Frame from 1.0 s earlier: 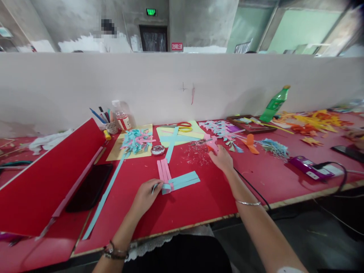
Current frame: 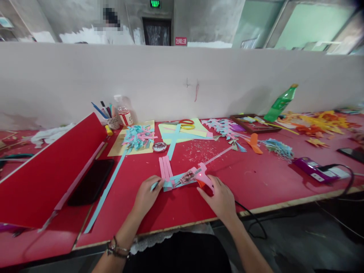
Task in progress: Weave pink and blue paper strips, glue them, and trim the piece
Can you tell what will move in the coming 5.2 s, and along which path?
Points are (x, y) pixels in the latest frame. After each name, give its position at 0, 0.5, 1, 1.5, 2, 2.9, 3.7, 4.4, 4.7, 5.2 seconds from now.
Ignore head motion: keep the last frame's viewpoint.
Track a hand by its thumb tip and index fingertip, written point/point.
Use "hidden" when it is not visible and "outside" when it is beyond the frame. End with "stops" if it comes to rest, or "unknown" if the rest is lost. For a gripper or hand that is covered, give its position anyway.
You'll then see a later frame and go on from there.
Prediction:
pink hot glue gun: (200, 174) (198, 175) (197, 175) (197, 176) (197, 175) (201, 175) (210, 173) (218, 169) (221, 169) (225, 168)
right hand: (200, 187)/(206, 176) (199, 187)/(204, 175) (199, 186)/(203, 175) (200, 186)/(202, 175) (201, 185)/(203, 175) (205, 185)/(207, 176) (215, 183)/(216, 175) (224, 181)/(225, 171) (227, 180)/(227, 170) (232, 180)/(232, 170)

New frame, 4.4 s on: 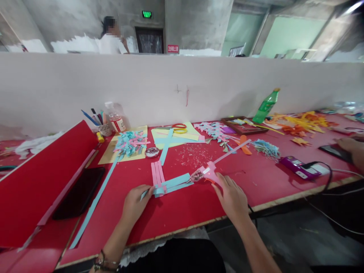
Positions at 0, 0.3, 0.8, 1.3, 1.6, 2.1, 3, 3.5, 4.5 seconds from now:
pink hot glue gun: (209, 173) (211, 172) (215, 171) (205, 174) (202, 175) (206, 174) (215, 172) (200, 174) (195, 178)
right hand: (215, 184)/(216, 174) (218, 183)/(218, 173) (223, 183)/(223, 172) (207, 186)/(212, 174) (205, 188)/(209, 176) (211, 186)/(212, 176) (221, 185)/(222, 174) (204, 186)/(207, 174) (198, 190)/(201, 178)

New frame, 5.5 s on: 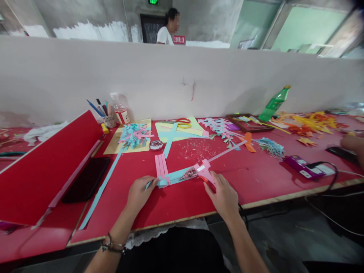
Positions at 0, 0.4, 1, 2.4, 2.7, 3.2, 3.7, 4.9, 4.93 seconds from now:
pink hot glue gun: (204, 170) (209, 169) (199, 168) (207, 168) (209, 167) (211, 166) (222, 162) (214, 143) (213, 143)
right hand: (208, 182)/(210, 172) (214, 181)/(216, 170) (204, 180)/(206, 170) (213, 180)/(214, 169) (215, 179)/(216, 168) (217, 178)/(218, 167) (222, 175)/(227, 164) (213, 150)/(217, 146) (212, 151)/(215, 147)

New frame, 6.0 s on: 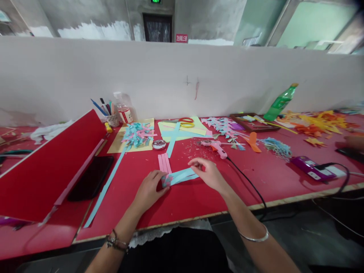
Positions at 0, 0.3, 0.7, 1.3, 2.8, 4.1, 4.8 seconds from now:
left hand: (168, 186)/(168, 176) (168, 185)/(169, 177) (169, 184)/(169, 177) (169, 184)/(170, 177) (170, 184)/(171, 184) (169, 183)/(169, 178) (169, 182)/(169, 178)
right hand: (192, 166)/(189, 166) (194, 169)/(190, 168) (196, 168)/(192, 169) (198, 166)/(195, 164) (185, 190)/(186, 177) (176, 198)/(173, 182) (176, 200)/(173, 182)

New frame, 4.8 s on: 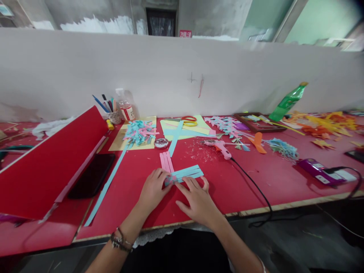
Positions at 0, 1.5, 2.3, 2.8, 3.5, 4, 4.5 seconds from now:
left hand: (171, 182)/(171, 178) (171, 183)/(173, 181) (171, 183)/(172, 181) (171, 180)/(173, 178) (173, 174)/(176, 171) (175, 175)/(176, 172) (174, 175)/(173, 174)
right hand: (178, 200)/(175, 182) (180, 197)/(180, 180) (184, 190)/(187, 179) (189, 183)/(182, 176) (194, 170)/(190, 167) (190, 163)/(191, 168) (192, 150)/(188, 156)

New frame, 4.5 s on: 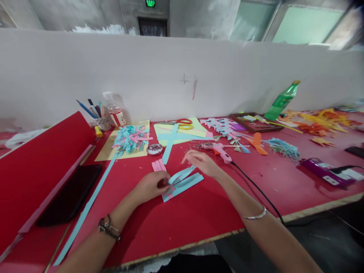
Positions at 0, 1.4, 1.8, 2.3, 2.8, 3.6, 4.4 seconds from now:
pink hot glue gun: (218, 149) (216, 140) (212, 142) (211, 144) (209, 145) (208, 145) (187, 159)
left hand: (170, 185)/(168, 185) (165, 184)/(165, 188) (158, 181)/(163, 183) (161, 170)/(162, 180) (160, 172)/(164, 176) (160, 178)/(159, 178) (162, 176)/(157, 178)
right hand: (188, 156)/(184, 163) (211, 146)/(220, 140) (208, 150)/(216, 143) (207, 151)/(214, 145) (206, 152)/(213, 146) (204, 153)/(211, 145) (192, 172)/(190, 154)

